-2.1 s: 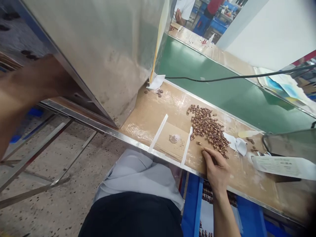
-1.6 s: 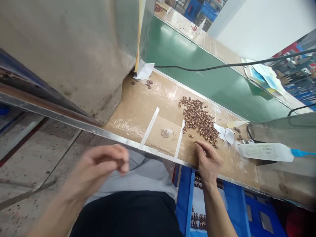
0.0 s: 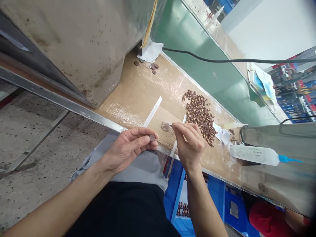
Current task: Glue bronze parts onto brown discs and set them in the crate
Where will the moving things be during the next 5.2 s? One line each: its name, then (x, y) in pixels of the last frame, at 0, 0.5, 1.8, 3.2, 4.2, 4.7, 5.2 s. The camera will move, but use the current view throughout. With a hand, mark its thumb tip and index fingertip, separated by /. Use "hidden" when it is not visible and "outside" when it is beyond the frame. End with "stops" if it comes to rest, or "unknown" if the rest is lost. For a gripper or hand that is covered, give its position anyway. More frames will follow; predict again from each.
brown disc: (152, 138) (159, 139) (161, 145) (215, 149) hidden hidden hidden
small bronze part: (171, 126) (182, 134) (167, 143) (217, 151) hidden hidden hidden
left hand: (152, 138)/(155, 134) (158, 139)/(159, 136) (161, 143)/(159, 141) (163, 139)/(159, 135) unknown
right hand: (177, 128)/(171, 125) (188, 136)/(190, 132) (170, 145)/(171, 143) (218, 154)/(217, 151) (226, 188)/(222, 188) (202, 180)/(204, 180) (203, 180)/(205, 180)

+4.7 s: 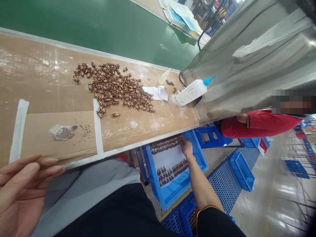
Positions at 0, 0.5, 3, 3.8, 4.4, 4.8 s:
small bronze part: (116, 115) (116, 115) (114, 127) (54, 135) (50, 139) (52, 138)
right hand: (178, 141)/(180, 140) (178, 141)/(180, 140) (110, 134)/(112, 130) (49, 134)/(31, 140) (46, 140)/(27, 145) (45, 140)/(30, 146)

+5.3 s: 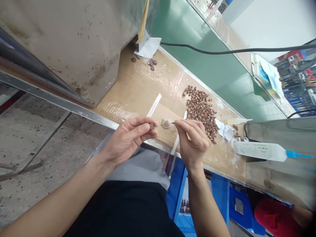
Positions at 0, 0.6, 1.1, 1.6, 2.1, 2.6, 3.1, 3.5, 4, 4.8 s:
brown disc: (152, 126) (166, 135) (168, 136) (168, 137) (169, 138) (171, 139) (184, 144) (211, 144) (216, 146) (251, 182)
small bronze part: (173, 123) (182, 131) (176, 134) (175, 135) (175, 137) (177, 138) (187, 144) (213, 146) (217, 147) (253, 185)
left hand: (151, 126)/(153, 122) (165, 133)/(165, 132) (168, 135)/(166, 133) (169, 135)/(166, 133) (171, 136)/(167, 134) (174, 137)/(167, 136) (178, 142)/(173, 137) (170, 137)/(167, 134) (173, 138)/(170, 136) (228, 174)/(242, 183)
right hand: (180, 125)/(175, 124) (185, 133)/(187, 129) (180, 136)/(182, 132) (179, 138)/(182, 134) (178, 140)/(180, 137) (179, 143)/(184, 140) (193, 146)/(194, 144) (215, 148)/(213, 145) (220, 150)/(217, 146) (264, 199)/(298, 205)

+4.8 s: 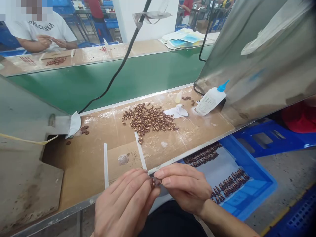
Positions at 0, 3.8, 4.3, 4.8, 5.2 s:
small bronze part: hidden hidden hidden (127, 162) (114, 167)

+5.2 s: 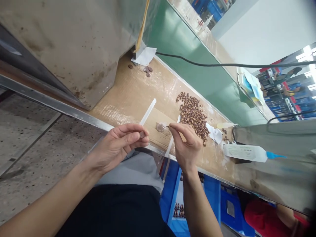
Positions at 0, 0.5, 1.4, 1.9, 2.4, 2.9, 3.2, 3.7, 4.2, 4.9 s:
brown disc: (142, 134) (140, 135) (138, 136) (145, 135) (154, 143) (157, 143) (157, 143) (159, 146) (160, 145) (178, 141)
small bronze part: (168, 126) (164, 127) (165, 126) (174, 125) (168, 138) (163, 141) (163, 141) (164, 145) (165, 145) (181, 141)
left hand: (140, 134)/(142, 130) (140, 138)/(141, 132) (139, 135)/(141, 131) (144, 136)/(145, 133) (154, 141)/(154, 139) (157, 143)/(154, 140) (157, 142)/(154, 140) (160, 143)/(156, 141) (163, 143)/(158, 143) (164, 139)/(160, 136)
right hand: (174, 128)/(169, 127) (170, 128)/(165, 127) (171, 127)/(167, 126) (179, 127)/(178, 125) (171, 141)/(174, 137) (167, 144)/(169, 139) (167, 144)/(168, 140) (167, 147)/(170, 145) (168, 148)/(170, 146) (186, 144)/(187, 140)

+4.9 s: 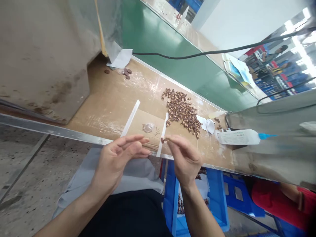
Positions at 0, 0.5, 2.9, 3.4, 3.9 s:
brown disc: (162, 140) (179, 132) hidden hidden hidden
small bronze part: (165, 140) (180, 133) hidden hidden hidden
left hand: (144, 142)/(144, 138) (136, 138)/(136, 135) unknown
right hand: (172, 142)/(171, 138) (182, 135)/(179, 133) (210, 177)/(211, 179) (203, 174)/(205, 173) (226, 175)/(220, 176)

